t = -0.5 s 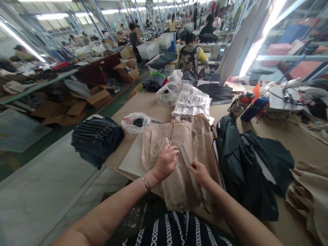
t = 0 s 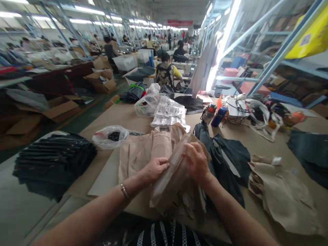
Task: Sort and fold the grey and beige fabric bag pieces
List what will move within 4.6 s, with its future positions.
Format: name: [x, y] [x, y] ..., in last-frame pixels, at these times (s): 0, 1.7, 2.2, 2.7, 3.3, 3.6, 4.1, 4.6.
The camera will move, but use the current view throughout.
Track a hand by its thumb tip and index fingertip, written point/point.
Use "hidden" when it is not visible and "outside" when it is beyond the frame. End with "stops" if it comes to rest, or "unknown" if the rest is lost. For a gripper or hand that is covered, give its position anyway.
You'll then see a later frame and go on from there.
beige fabric bag piece: [177, 174] [220, 176] [247, 176] [266, 181] stops
beige fabric bag piece: hidden hidden hidden [164, 162] [162, 167] [177, 171] [188, 171] [198, 166]
left hand: [169, 165]/[168, 170] [197, 147]/[199, 150] [209, 143]/[210, 141] [179, 175]/[178, 175] [170, 166]/[170, 165] [174, 149]/[173, 147] [185, 159]/[186, 157] [200, 171]/[206, 162]
right hand: [176, 155]/[174, 150] [227, 181]/[230, 186] unknown

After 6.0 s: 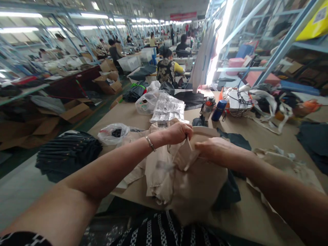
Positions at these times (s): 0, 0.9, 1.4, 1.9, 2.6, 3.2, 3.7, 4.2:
beige fabric bag piece: [197, 174] [218, 162] [248, 177] [248, 177] hidden hidden hidden hidden
beige fabric bag piece: hidden hidden [158, 153] [146, 162] [145, 158] [140, 159] [132, 164] [152, 155]
left hand: [185, 136]/[188, 141] [225, 144]/[229, 144] [164, 161]/[158, 149] [135, 168]/[136, 168] [160, 172]/[160, 166] [141, 168]/[142, 168] [132, 153]/[135, 151] [161, 150]/[163, 147]

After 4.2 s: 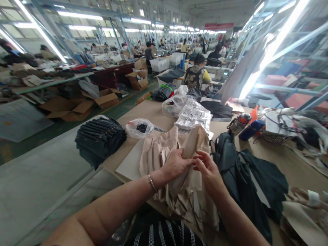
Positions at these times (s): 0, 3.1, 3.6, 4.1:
beige fabric bag piece: [187, 164] hidden [299, 213] [299, 213]
beige fabric bag piece: hidden [165, 170] [167, 167] [190, 152]
right hand: [198, 158]/[197, 154] [167, 195]/[165, 203] [167, 186]/[158, 203] [193, 158]/[194, 151]

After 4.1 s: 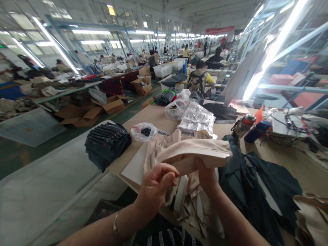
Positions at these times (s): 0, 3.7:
beige fabric bag piece: [192, 154] [323, 229]
left hand: [172, 171]/[175, 172] [188, 174]/[189, 169]
right hand: [196, 160]/[197, 153] [201, 169]/[201, 171]

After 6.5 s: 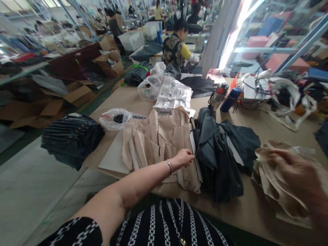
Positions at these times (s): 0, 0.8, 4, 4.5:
beige fabric bag piece: [182, 140] [182, 140] [197, 136] [168, 141]
left hand: [193, 157]/[193, 157] [181, 158]/[181, 158] [191, 139]/[192, 143] [184, 150]/[181, 152]

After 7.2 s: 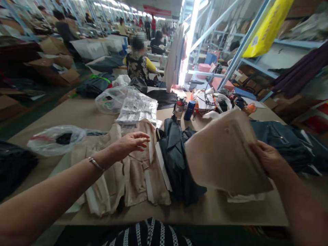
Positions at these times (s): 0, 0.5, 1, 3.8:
left hand: [148, 142]/[148, 139] [81, 199]/[81, 200] [93, 190]/[91, 194] [112, 168]/[114, 169]

